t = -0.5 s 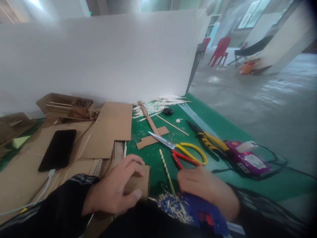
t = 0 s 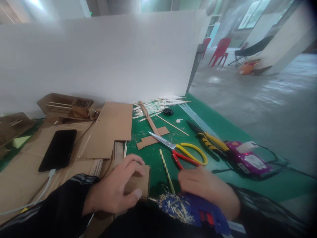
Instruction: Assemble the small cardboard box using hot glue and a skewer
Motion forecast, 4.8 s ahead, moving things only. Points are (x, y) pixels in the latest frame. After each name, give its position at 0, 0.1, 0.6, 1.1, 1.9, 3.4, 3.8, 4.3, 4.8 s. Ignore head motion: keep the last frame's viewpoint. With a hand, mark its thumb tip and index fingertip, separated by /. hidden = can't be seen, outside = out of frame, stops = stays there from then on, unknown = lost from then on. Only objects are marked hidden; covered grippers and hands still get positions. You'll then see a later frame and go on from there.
blue hot glue gun: (191, 212) (191, 211) (191, 210) (190, 206) (190, 201) (188, 193) (187, 190) (186, 188) (190, 186)
right hand: (183, 197)/(190, 202) (183, 196)/(189, 201) (182, 196)/(188, 200) (181, 191)/(189, 197) (182, 192)/(192, 194) (185, 201)/(189, 189) (183, 198)/(187, 186) (188, 192)/(187, 185) (188, 194)/(181, 183)

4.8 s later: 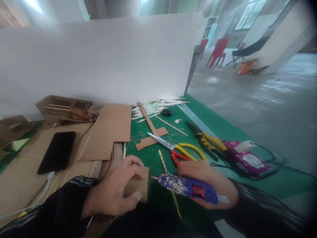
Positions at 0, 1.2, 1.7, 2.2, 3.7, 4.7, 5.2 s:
blue hot glue gun: (187, 186) (186, 195) (186, 191) (185, 187) hidden (183, 180) (183, 179)
right hand: (185, 194)/(179, 183) (187, 207)/(185, 194) (184, 198)/(187, 190) (183, 191)/(182, 186) unknown

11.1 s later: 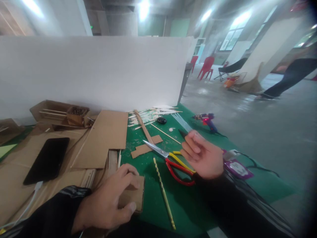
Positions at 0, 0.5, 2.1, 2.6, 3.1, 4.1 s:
right hand: (191, 134)/(192, 138) (201, 133)/(199, 135) unknown

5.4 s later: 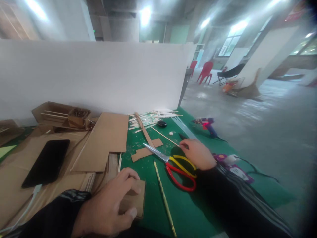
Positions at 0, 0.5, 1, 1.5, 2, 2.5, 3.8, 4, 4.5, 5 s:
thin wooden skewer: (165, 137) (166, 137) (177, 136) (212, 170) (203, 161) (200, 160) (197, 156) stops
right hand: (181, 144)/(179, 146) (182, 147)/(182, 149) (200, 132)/(199, 131) (204, 134)/(202, 132) (192, 140)/(188, 139) (188, 141)/(186, 140) (185, 142)/(183, 142) stops

